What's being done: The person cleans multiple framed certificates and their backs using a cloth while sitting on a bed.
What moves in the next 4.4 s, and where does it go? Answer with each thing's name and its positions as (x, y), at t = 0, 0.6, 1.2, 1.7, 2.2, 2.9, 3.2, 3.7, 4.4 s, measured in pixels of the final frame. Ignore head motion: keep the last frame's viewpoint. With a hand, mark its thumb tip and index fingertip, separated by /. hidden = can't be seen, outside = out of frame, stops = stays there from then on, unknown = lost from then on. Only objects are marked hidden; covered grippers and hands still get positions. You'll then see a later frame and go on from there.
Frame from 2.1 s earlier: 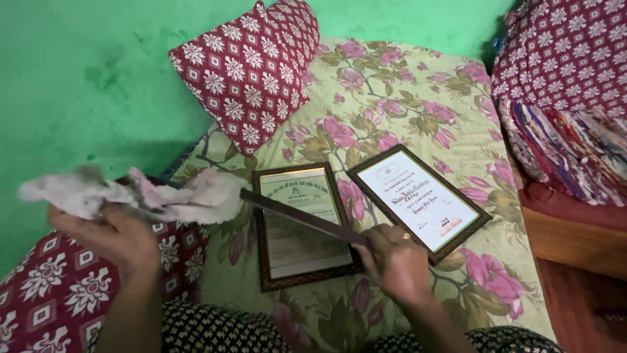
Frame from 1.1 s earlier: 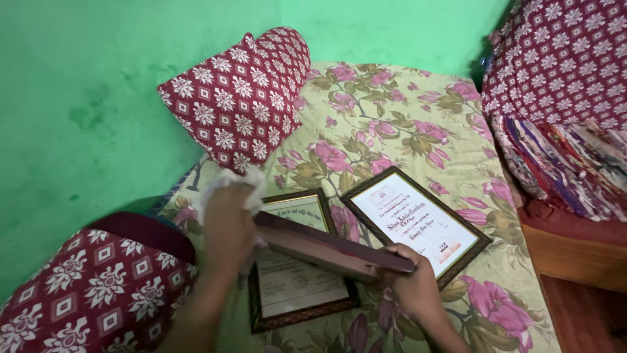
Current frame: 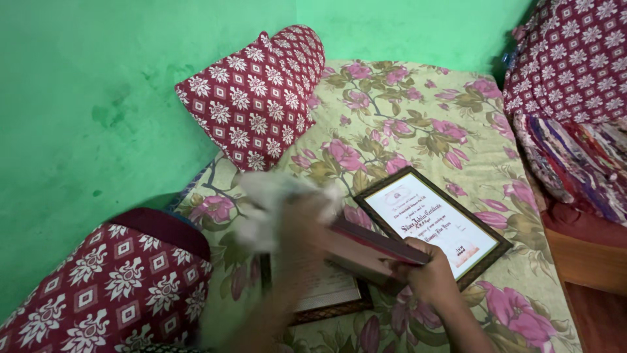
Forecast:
picture frame with red-bordered cardboard back: (345, 245) (338, 238) (320, 255) (315, 287) (312, 291) (322, 298) (319, 297) (315, 292) (305, 285)
white cleaning cloth: (279, 199) (249, 184) (205, 235) (170, 216) (213, 204) (256, 257) (267, 264) (274, 267) (319, 311)
left hand: (323, 216)/(329, 201) (269, 212)/(269, 185) (193, 221)/(195, 213) (165, 215)/(150, 201) (213, 215)/(220, 195) (272, 268)/(271, 245) (270, 261)/(262, 242) (289, 281)/(287, 261) (322, 317)/(329, 308)
right hand: (401, 268)/(394, 261) (390, 264)/(390, 261) (408, 236)/(400, 240) (391, 257)/(378, 262) (387, 257)/(376, 261) (391, 275)/(410, 271) (386, 292)/(392, 272) (386, 331)/(382, 309) (391, 319)/(384, 316)

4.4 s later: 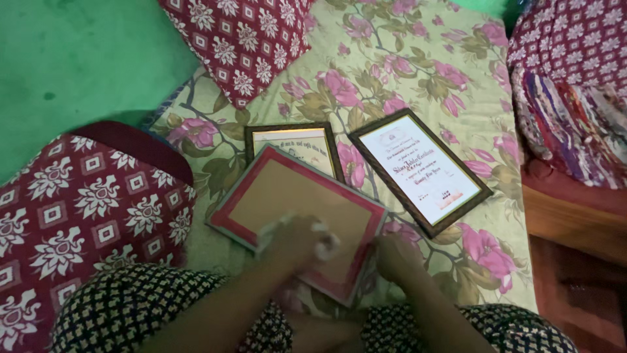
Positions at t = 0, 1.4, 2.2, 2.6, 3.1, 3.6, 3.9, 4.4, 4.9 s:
picture frame with red-bordered cardboard back: (297, 216) (299, 221) (299, 230) (301, 229) (298, 229) (299, 226) (296, 228) (289, 229) (284, 230)
white cleaning cloth: (313, 240) (276, 229) (264, 224) (275, 222) (279, 230) (260, 212) (267, 199) (297, 238) (282, 235)
left hand: (317, 246)/(323, 238) (348, 240)/(346, 225) (324, 210)/(324, 196) (327, 215)/(331, 202) (337, 206)/(338, 192) (278, 169)/(276, 158) (326, 182)/(325, 170) (350, 286)/(368, 266) (361, 259)/(366, 248)
right hand: (381, 250)/(373, 247) (378, 247)/(373, 239) (384, 238)/(381, 232) (382, 238)/(377, 234) (383, 250)/(381, 239) (386, 248)/(381, 242) (378, 244)/(378, 231) (379, 239)/(382, 231) (371, 241)/(372, 222)

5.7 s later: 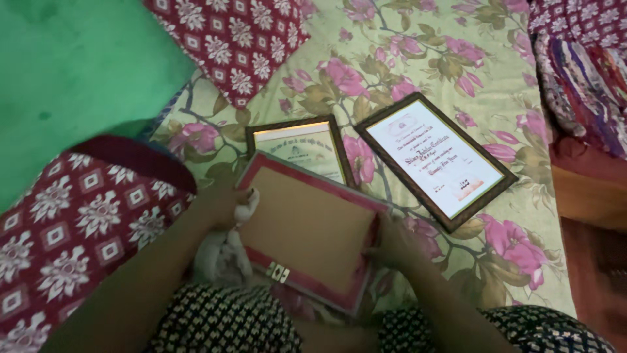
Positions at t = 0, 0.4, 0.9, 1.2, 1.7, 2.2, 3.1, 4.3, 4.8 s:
picture frame with red-bordered cardboard back: (306, 231) (297, 224) (295, 220) (291, 218) (294, 219) (294, 222) (296, 222) (294, 218) (296, 224)
white cleaning cloth: (227, 245) (258, 228) (263, 216) (269, 199) (340, 230) (320, 218) (313, 230) (288, 234) (254, 225)
left hand: (241, 219)/(247, 202) (276, 220)/(293, 194) (260, 203)/(265, 187) (264, 211)/(263, 196) (326, 241)/(334, 232) (334, 231)/(337, 220) (314, 250)/(335, 236) (354, 240)/(354, 229) (317, 202)/(317, 188)
right hand: (363, 253)/(378, 206) (318, 293)/(314, 237) (328, 278)/(329, 231) (361, 240)/(363, 220) (377, 232)/(373, 217) (378, 230)/(373, 216) (375, 235)/(374, 216) (376, 225)/(373, 213) (378, 224)/(372, 214)

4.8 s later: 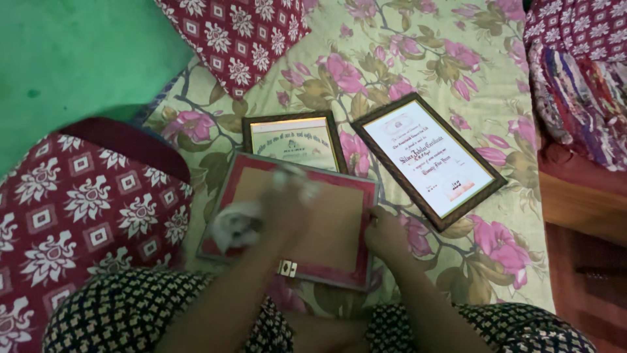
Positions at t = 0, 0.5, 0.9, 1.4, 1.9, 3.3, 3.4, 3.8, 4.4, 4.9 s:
white cleaning cloth: (250, 218) (246, 200) (270, 203) (264, 191) (293, 208) (239, 194) (244, 195) (245, 196) (246, 195) (239, 206)
left hand: (314, 198)/(315, 184) (303, 189)/(303, 172) (325, 197)/(321, 181) (315, 188)/(314, 171) (354, 226)/(359, 206) (238, 200)/(242, 183) (239, 200)/(243, 186) (243, 202)/(246, 185) (245, 203)/(247, 186) (284, 205)/(276, 191)
right hand: (374, 223)/(368, 213) (374, 223)/(374, 208) (374, 216)/(376, 206) (374, 211)/(380, 207) (372, 212)/(381, 206) (368, 229)/(373, 216) stops

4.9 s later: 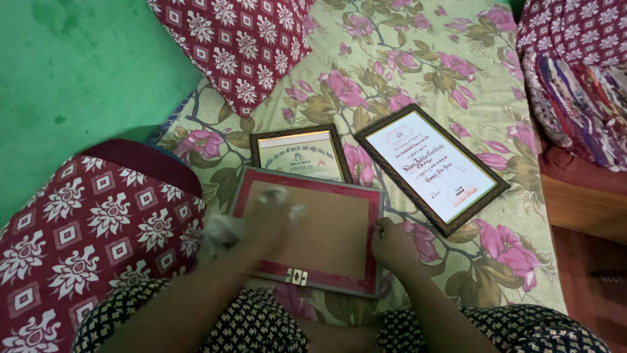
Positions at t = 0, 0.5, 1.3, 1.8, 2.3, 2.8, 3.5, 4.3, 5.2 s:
white cleaning cloth: (250, 218) (285, 245) (298, 246) (252, 229) (262, 216) (302, 225) (263, 218) (237, 210) (232, 236)
left hand: (293, 214)/(285, 202) (350, 258)/(351, 246) (368, 249)/(361, 255) (309, 199)/(302, 192) (316, 204)/(310, 198) (372, 253)/(371, 241) (330, 210)/(328, 195) (269, 230)/(278, 219) (287, 251)/(280, 238)
right hand: (376, 233)/(378, 223) (379, 233)/(380, 222) (382, 226)/(386, 218) (375, 215)/(386, 211) (379, 213)/(386, 210) (394, 205)/(383, 218) (390, 206)/(381, 218) (388, 209)/(372, 219) (384, 215)/(371, 212)

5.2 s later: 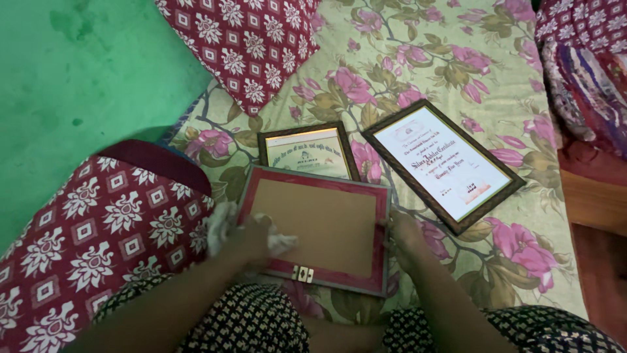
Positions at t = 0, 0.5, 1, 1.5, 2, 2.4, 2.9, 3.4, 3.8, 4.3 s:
white cleaning cloth: (240, 230) (257, 225) (321, 223) (283, 218) (338, 240) (273, 204) (357, 256) (305, 197) (358, 254) (329, 205)
left hand: (293, 246)/(287, 234) (266, 241)/(267, 215) (322, 241)/(329, 206) (289, 220)/(286, 192) (336, 265)/(346, 235) (296, 230)/(290, 200) (350, 278)/(360, 251) (320, 221)/(317, 198) (354, 263)/(359, 232) (343, 235)/(334, 204)
right hand: (390, 211)/(378, 209) (393, 210)/(386, 211) (391, 211)/(384, 212) (391, 209)/(384, 215) (391, 209)/(385, 212) (385, 215)/(379, 222) (380, 216)/(375, 224) (385, 210)/(376, 217) (382, 218)/(378, 224) (388, 209)/(382, 216)

